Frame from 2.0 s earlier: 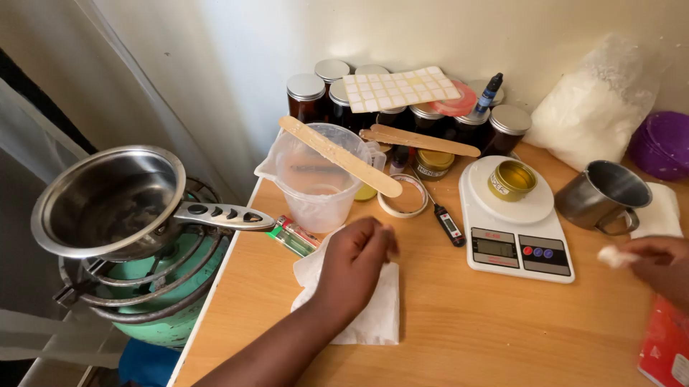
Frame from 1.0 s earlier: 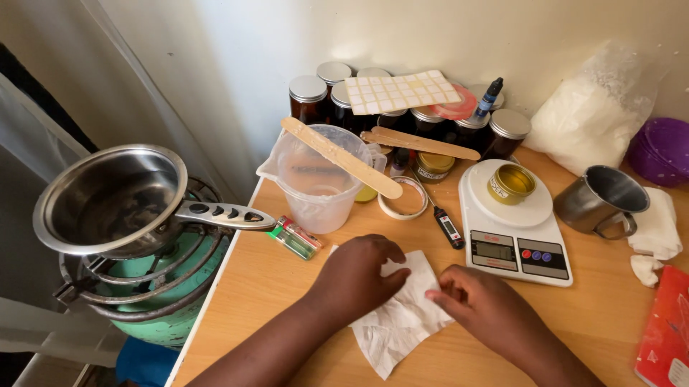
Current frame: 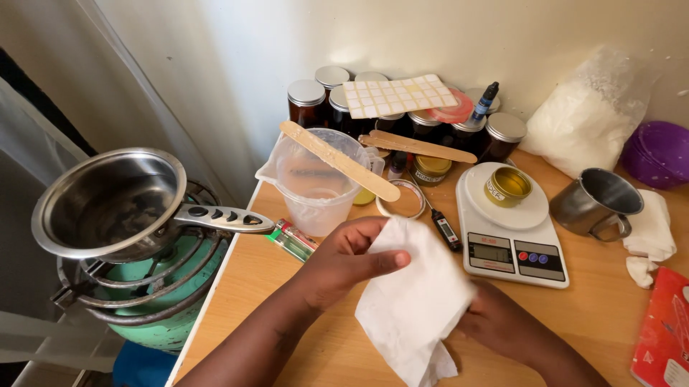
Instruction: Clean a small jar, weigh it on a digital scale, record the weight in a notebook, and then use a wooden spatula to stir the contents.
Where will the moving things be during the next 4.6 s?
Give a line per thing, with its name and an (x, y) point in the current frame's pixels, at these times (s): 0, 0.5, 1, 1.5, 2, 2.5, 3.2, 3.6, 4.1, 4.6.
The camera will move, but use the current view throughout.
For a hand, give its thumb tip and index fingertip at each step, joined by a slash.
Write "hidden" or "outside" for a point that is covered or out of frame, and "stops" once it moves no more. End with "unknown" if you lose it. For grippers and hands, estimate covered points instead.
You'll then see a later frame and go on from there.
white paper towel: (415, 299) (427, 289) (450, 257) (451, 312) (439, 263) (410, 285) (454, 339) (366, 363) (319, 318) (303, 313)
left hand: (407, 258)/(417, 248) (407, 256)/(407, 203) (426, 295)/(439, 284) (435, 307)/(445, 303) (426, 321)/(449, 306) (426, 344)/(456, 315) (396, 247)/(410, 229) (410, 270)/(405, 245) (362, 361)/(377, 303) (430, 332)/(439, 287)
right hand: (438, 312)/(429, 308) (516, 348)/(437, 345) (549, 237)/(462, 235) (480, 291)/(424, 261) (461, 291)/(451, 242) (441, 292)/(420, 299) (417, 359)/(413, 324) outside/(350, 346) (530, 228)/(542, 209) (483, 199)/(562, 168)

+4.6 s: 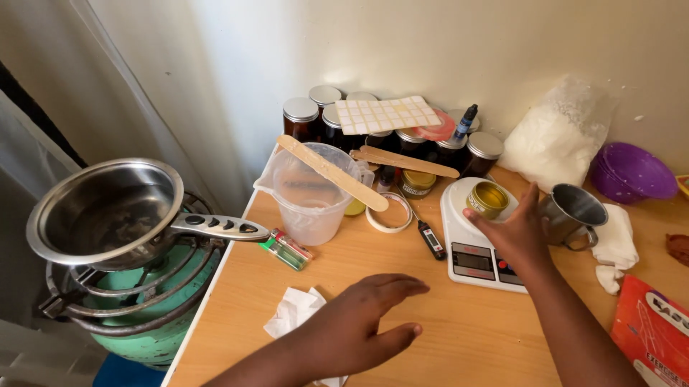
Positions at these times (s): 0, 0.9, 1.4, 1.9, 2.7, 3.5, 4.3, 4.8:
white paper towel: (301, 320) (301, 320) (301, 320) (301, 320) (301, 320) (316, 346) (381, 262) (369, 266)
white digital scale: (488, 234) (484, 235) (490, 253) (493, 274) (500, 281) stops
small gold tin jar: (487, 200) (488, 202) (493, 219) (495, 238) stops
round gold lid: (354, 206) (354, 206) (354, 206) (354, 206) hidden (335, 259) (357, 284) (354, 289)
left hand: (419, 329)/(427, 289) (402, 319)/(409, 292) (403, 319)/(409, 293) (401, 316)/(408, 291) (394, 310)/(403, 293) (323, 226)/(354, 234) (361, 249)/(370, 264) (359, 247)/(368, 262)
right hand: (466, 209)/(537, 182) (466, 226)/(527, 197) (473, 245)/(534, 213) (474, 268)/(525, 231) (361, 218)/(366, 197) (313, 376)/(325, 354) (383, 297)/(367, 263) (366, 298)/(357, 284)

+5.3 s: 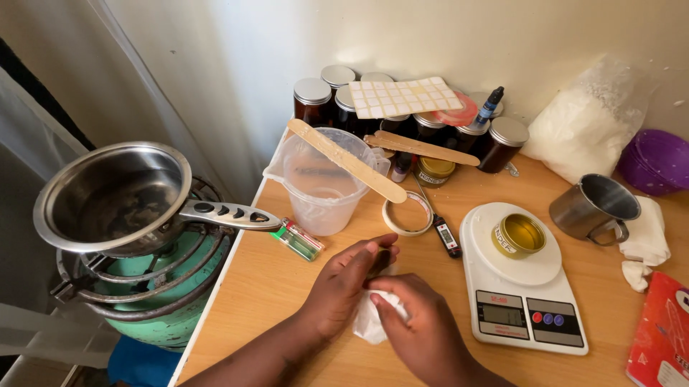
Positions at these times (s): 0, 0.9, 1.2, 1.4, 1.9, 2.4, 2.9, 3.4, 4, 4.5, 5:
white paper towel: (377, 314) (404, 325) stops
round gold lid: (379, 267) (383, 276) (384, 284) (387, 293) (562, 222) (531, 229) (526, 229) (526, 229) (526, 230) (532, 227) (526, 227)
left hand: (373, 244)/(396, 239) (367, 248)/(398, 252) (391, 270)/(420, 283) (398, 281)/(420, 295) (395, 273)/(414, 278) (398, 279)/(414, 281) (397, 282)/(415, 283) (400, 282)/(416, 284) (402, 286)/(418, 289) (411, 286)/(424, 284) (516, 273)/(492, 182)
right hand: (375, 298)/(368, 283) (376, 308)/(400, 261) (383, 310)/(386, 268) (376, 323)/(376, 274) (547, 246)/(539, 203) (519, 254)/(509, 213) (515, 255)/(502, 221) (517, 254)/(502, 221) (518, 253)/(502, 222) (520, 253)/(507, 210) (505, 237)/(512, 203)

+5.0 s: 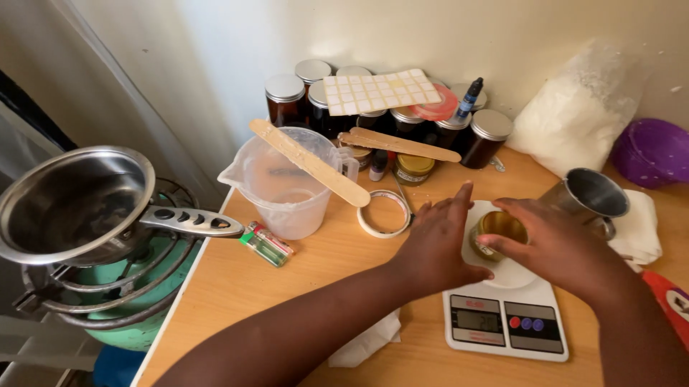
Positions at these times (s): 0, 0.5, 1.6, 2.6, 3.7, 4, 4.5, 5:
left hand: (492, 279)/(467, 183) (503, 266)/(471, 186) (501, 264)/(471, 189) (503, 268)/(475, 197) (494, 256)/(467, 203) (496, 258)/(463, 192) (489, 261)/(465, 193) (433, 324)/(431, 253)
right hand: (481, 241)/(491, 203) (481, 246)/(490, 207) (485, 255)/(486, 213) (506, 200)/(497, 199) (467, 213)/(468, 221) (467, 216)/(461, 219) (466, 218)/(457, 213) (464, 228)/(454, 197)

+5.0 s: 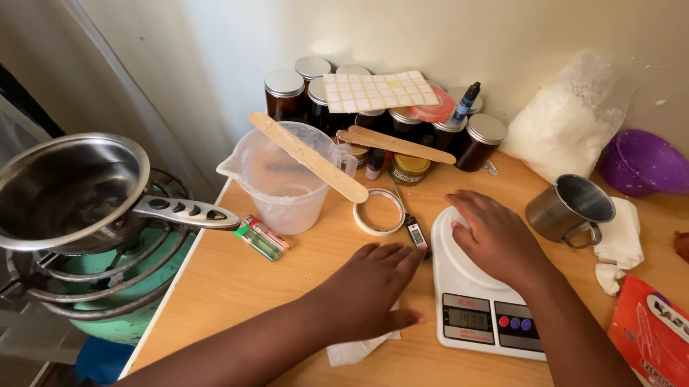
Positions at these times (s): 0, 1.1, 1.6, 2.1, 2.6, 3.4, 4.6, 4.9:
small gold tin jar: hidden (486, 239) (484, 234) (483, 222) (486, 186) (470, 179) (462, 184) (459, 184)
round gold lid: hidden (492, 231) (489, 224) (490, 215) (492, 180) (475, 174) (465, 179) (463, 179)
left hand: (424, 318)/(424, 250) (385, 300)/(389, 280) (383, 294)/(390, 273) (383, 294)/(389, 272) (381, 292)/(380, 285) (382, 289)/(388, 268) stops
right hand: (456, 227)/(448, 197) (470, 242)/(505, 245) (471, 241)/(494, 238) (473, 234)/(493, 223) (482, 201)/(491, 190) (465, 196)/(469, 176) (461, 203)/(463, 152) (459, 203)/(458, 145)

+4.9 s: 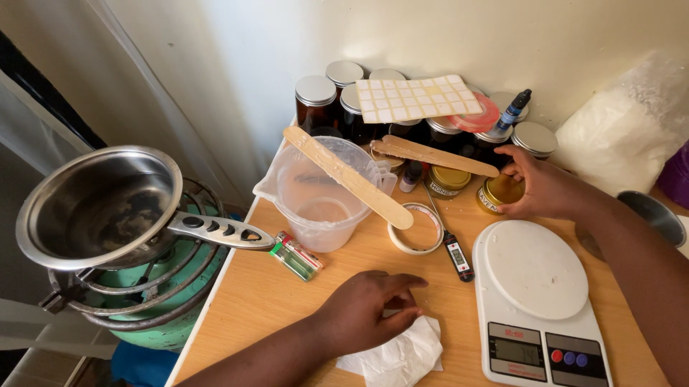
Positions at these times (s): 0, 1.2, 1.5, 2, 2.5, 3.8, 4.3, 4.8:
white paper towel: (398, 354) (398, 354) (398, 354) (398, 354) (401, 334) (374, 295) (371, 282) (370, 295)
round gold lid: (504, 189) (501, 186) (498, 185) (491, 184) stops
left hand: (422, 311)/(427, 288) (418, 308)/(427, 287) (418, 309)/(427, 287) (420, 309)/(427, 288) (416, 304)/(416, 293) (431, 339)/(410, 265) (410, 319)/(402, 265) (471, 372)/(441, 291)
right hand: (498, 214)/(498, 151) (496, 206)/(517, 160) (496, 205)/(513, 158) (489, 204)/(505, 156) (477, 246)/(475, 227) (550, 252)/(578, 254) (579, 239)/(591, 237) (648, 241)/(673, 248)

